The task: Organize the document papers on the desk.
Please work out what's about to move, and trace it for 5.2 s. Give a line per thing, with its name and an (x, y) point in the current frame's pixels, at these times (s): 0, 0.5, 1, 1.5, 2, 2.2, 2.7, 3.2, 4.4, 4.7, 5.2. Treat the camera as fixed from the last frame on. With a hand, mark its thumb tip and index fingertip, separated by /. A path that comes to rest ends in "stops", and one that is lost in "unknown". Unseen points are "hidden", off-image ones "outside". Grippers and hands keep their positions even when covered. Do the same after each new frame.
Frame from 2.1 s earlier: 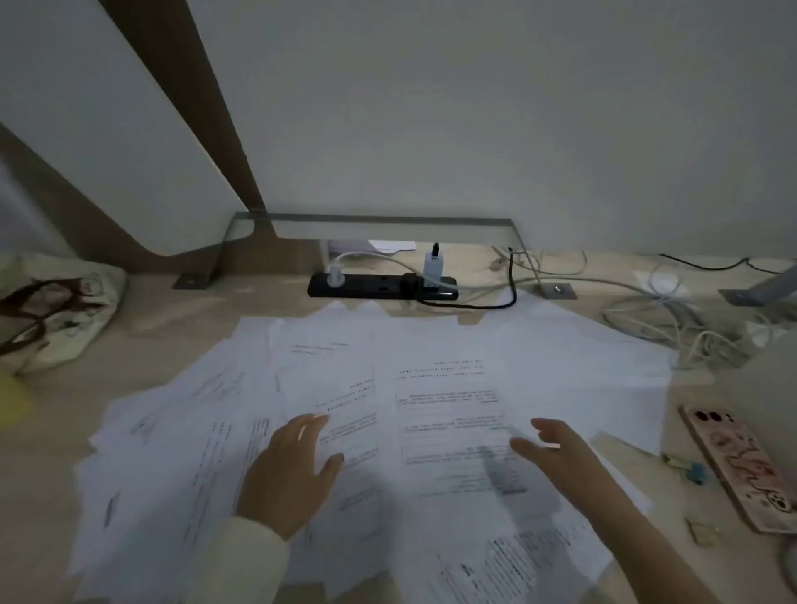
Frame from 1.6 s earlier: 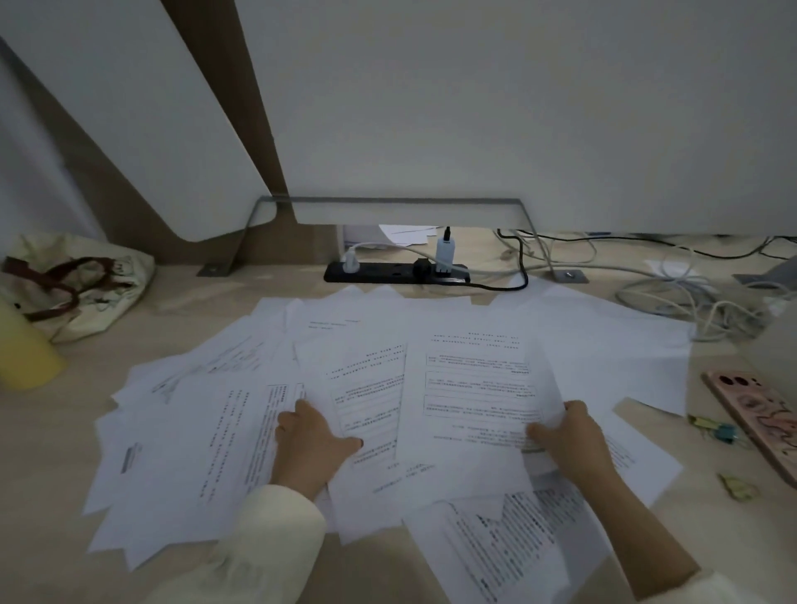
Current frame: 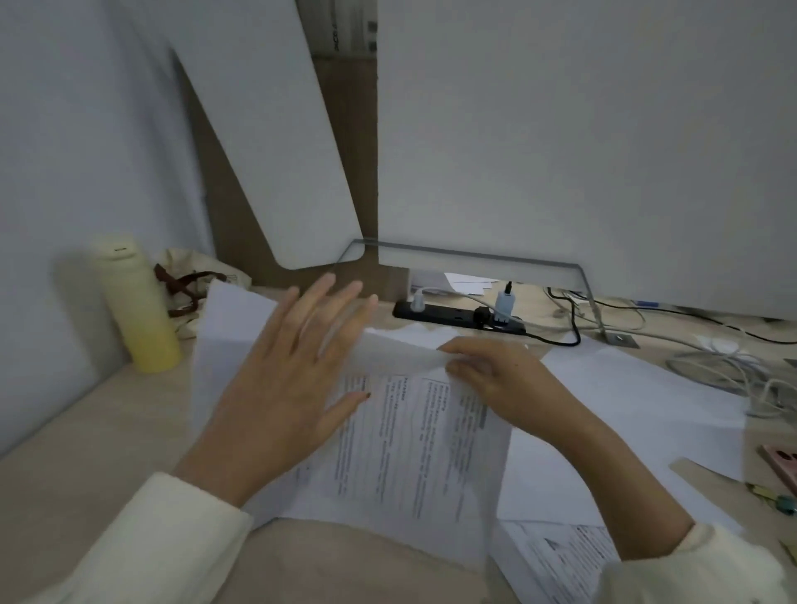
stack of printed papers: (367, 430) (258, 368) (236, 396) (291, 409) (312, 463) (309, 473) (267, 474) (285, 477) (300, 471) (304, 477) (305, 536)
sheet with boxed text: hidden (382, 459) (391, 456) (424, 459) (363, 281) (316, 298) (338, 427) (298, 466) hidden hidden hidden
sheet with dense text: hidden (421, 366) (421, 366) (421, 366) (421, 366) (421, 366) (421, 366) (421, 366) (482, 304) (400, 364) (295, 438)
left hand: (369, 383)/(362, 299) (226, 329)/(223, 318) (197, 356)/(216, 349) (229, 383)/(241, 369) (247, 452)/(261, 441) (244, 456)/(258, 440) (244, 459)/(258, 441) (254, 461)/(255, 434) (221, 464)/(223, 447) (233, 462)/(233, 441) (252, 467)/(255, 447)
right hand: (447, 353)/(425, 350) (448, 387)/(449, 372) (403, 420)/(422, 381) (416, 414)/(426, 391) (444, 258)/(436, 254) (424, 243)/(420, 237) (285, 344)/(285, 334) (255, 400)/(252, 360) (481, 353)/(481, 339) (390, 412)/(377, 421) (333, 465)/(314, 490)

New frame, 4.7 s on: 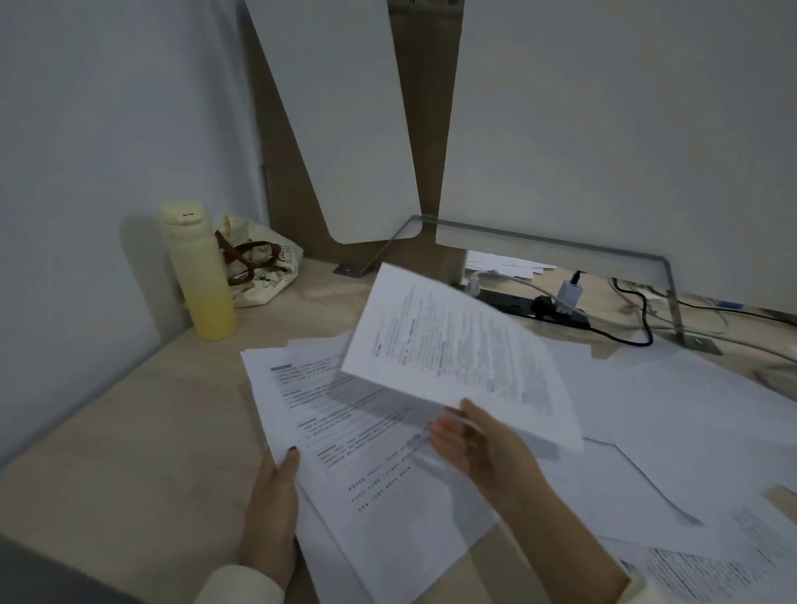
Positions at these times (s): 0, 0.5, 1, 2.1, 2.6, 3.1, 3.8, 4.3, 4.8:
stack of printed papers: (361, 461) (362, 521) (355, 476) (363, 474) (358, 489) (366, 481) (347, 479) (346, 485) (334, 483)
sheet with dense text: (461, 352) (347, 420) (348, 438) (363, 474) (346, 471) hidden hidden hidden hidden
sheet with dense text: hidden (546, 475) (546, 475) (511, 389) (471, 314) (383, 470) (348, 472) (347, 481) (332, 485)
left hand: (294, 439)/(293, 417) (312, 446)/(314, 425) (283, 420)/(284, 399) (294, 448)/(287, 419) (295, 446)/(289, 421) (273, 405)/(283, 406) (272, 449)/(265, 426) (269, 450)/(257, 430) (255, 448)/(242, 430)
right hand: (455, 404)/(441, 413) (400, 457)/(380, 480) (421, 409)/(422, 406) (537, 393)/(529, 392) (547, 326)/(531, 321) (452, 426)/(448, 436) (480, 460)/(475, 412) (483, 465)/(470, 422) (510, 405)/(523, 436)

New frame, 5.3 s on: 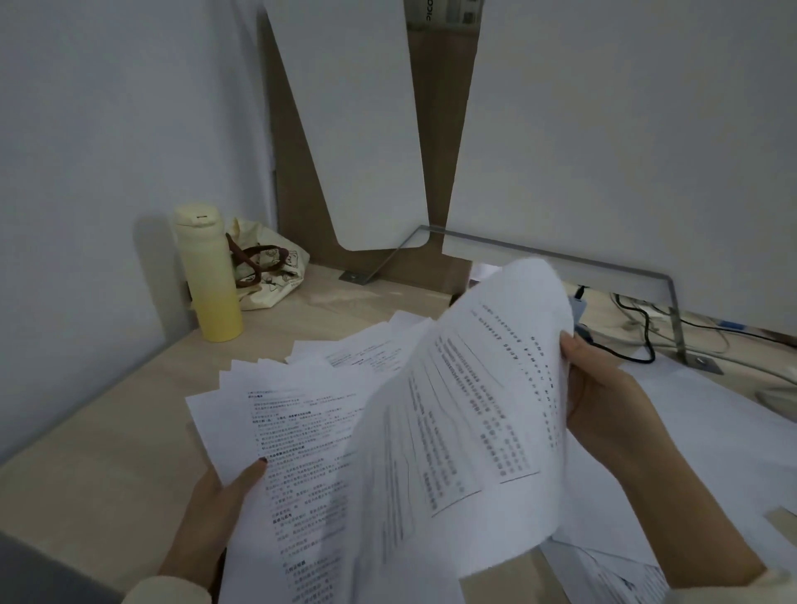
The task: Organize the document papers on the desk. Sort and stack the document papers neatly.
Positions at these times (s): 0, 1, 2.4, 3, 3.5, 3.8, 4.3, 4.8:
stack of printed papers: (305, 473) (326, 481) (445, 384) (462, 387) (473, 456) (571, 504) (534, 493) (489, 482)
sheet with boxed text: (461, 430) (327, 482) hidden hidden hidden hidden hidden hidden
left hand: (267, 455)/(264, 438) (272, 450)/(273, 424) (399, 401)/(398, 370) (414, 425)/(412, 390) (413, 446)/(422, 426) (502, 469)/(506, 445) (482, 467)/(484, 445) (444, 456)/(435, 433)
right hand: (560, 337)/(528, 326) (416, 522)/(426, 572) (505, 411)/(485, 390) (518, 428)/(496, 407) (542, 442)/(527, 430) (654, 509)/(632, 503) (679, 576)/(672, 490) (690, 566)/(672, 487)

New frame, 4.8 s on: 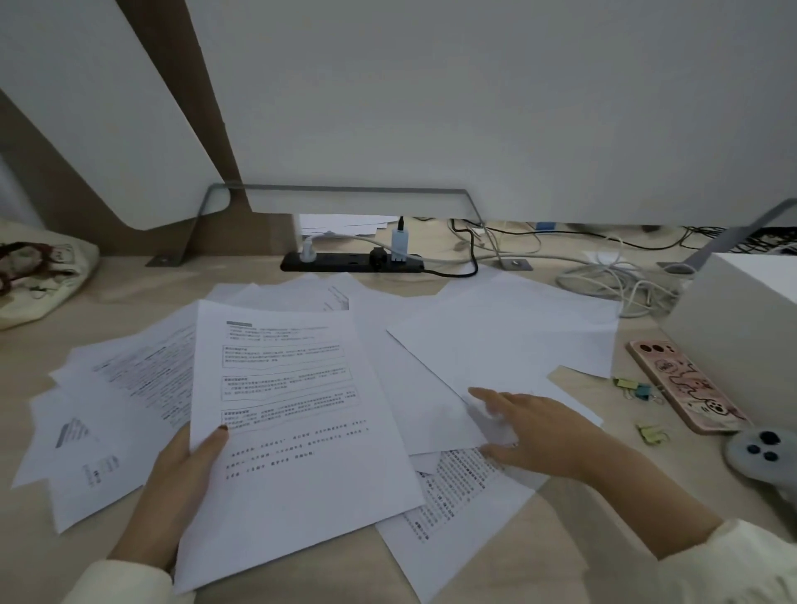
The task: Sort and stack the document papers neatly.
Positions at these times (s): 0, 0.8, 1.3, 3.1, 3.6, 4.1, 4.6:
stack of printed papers: (296, 430) (294, 436) (293, 429) (210, 404) (304, 474) (255, 434) (306, 450)
sheet with boxed text: (479, 342) (448, 321) (486, 166) (393, 304) (310, 306) (392, 416) (319, 452)
sheet with dense text: hidden hidden (415, 354) (353, 461) (315, 466) (259, 393) hidden
left hand: (231, 421)/(230, 400) (224, 429)/(224, 406) (228, 436)/(190, 388) (127, 394)/(223, 405) (248, 444)/(231, 428) (213, 422)/(212, 427) (242, 442)/(219, 400)
right hand: (474, 440)/(462, 377) (533, 320)/(521, 317) (478, 282)/(474, 259) (456, 333)/(461, 329) (399, 295)/(388, 288) (445, 315)/(438, 329) (308, 339)/(307, 311)

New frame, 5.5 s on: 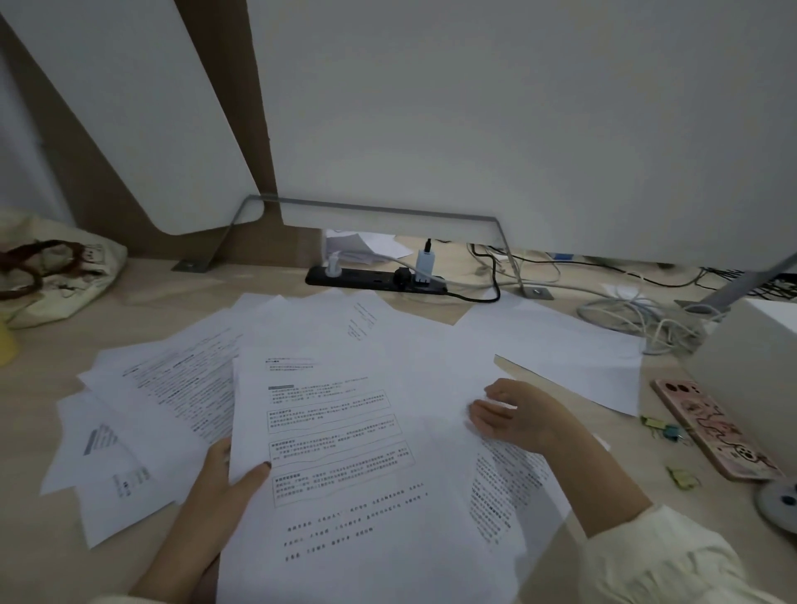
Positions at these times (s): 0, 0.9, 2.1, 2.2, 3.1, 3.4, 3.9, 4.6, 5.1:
stack of printed papers: (349, 486) (345, 462) (303, 478) (300, 477) (300, 510) (320, 521) (357, 499) (357, 489) (356, 546)
sheet with boxed text: (349, 492) (345, 474) hidden hidden hidden hidden hidden hidden hidden
sheet with dense text: (448, 374) (420, 345) (390, 474) (381, 466) (392, 443) (350, 496) (356, 500) (358, 490) (351, 549)
sheet with dense text: (517, 486) (517, 486) (517, 486) (517, 486) (517, 486) (517, 486) (487, 450) (533, 329) (304, 393)
left hand: (270, 458)/(253, 431) (272, 458)/(260, 427) (277, 442)/(279, 429) (280, 460)/(279, 433) (273, 421)/(299, 444) (276, 460)/(277, 478) (270, 449)/(272, 449) (266, 463)/(285, 440) (279, 480)/(284, 433)
right hand: (482, 397)/(491, 392) (460, 360)/(443, 361) (467, 419)/(457, 432) (460, 422)/(442, 416) (330, 463)/(346, 482) (287, 471)/(309, 490) (525, 427)/(563, 402) (644, 292)/(652, 284) (464, 422)/(457, 427)

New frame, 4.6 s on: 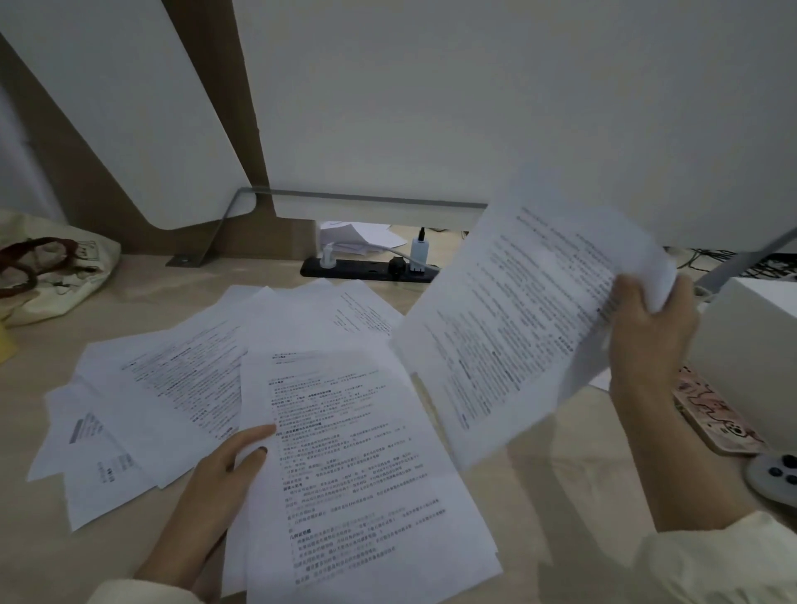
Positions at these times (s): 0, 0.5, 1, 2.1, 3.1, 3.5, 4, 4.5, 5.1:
stack of printed papers: (355, 473) (352, 523) (365, 537) (365, 473) (357, 462) (365, 483) (363, 472) (369, 416) (437, 339)
sheet with dense text: (355, 473) (352, 523) hidden hidden hidden hidden hidden hidden hidden
sheet with dense text: (523, 311) (288, 375) (280, 465) (361, 463) (370, 431) (348, 481) hidden hidden hidden
sheet with boxed text: (548, 333) (548, 333) (548, 333) (548, 333) (511, 316) (432, 292) (360, 467) (366, 425) hidden
left hand: (264, 450)/(283, 427) (275, 461)/(281, 419) (275, 450)/(282, 430) (282, 445)/(273, 406) (277, 441)/(272, 409) (275, 444)/(274, 406) (263, 419)/(270, 414) (297, 403)/(289, 364) (364, 331)/(345, 287)
right hand: (631, 271)/(638, 264) (458, 405)/(451, 410) (429, 421)/(420, 430) (533, 388)/(546, 373) (549, 348)/(548, 349) (510, 275)/(491, 284) (449, 455)/(438, 464) (445, 402)/(454, 375) (497, 353)/(478, 323)

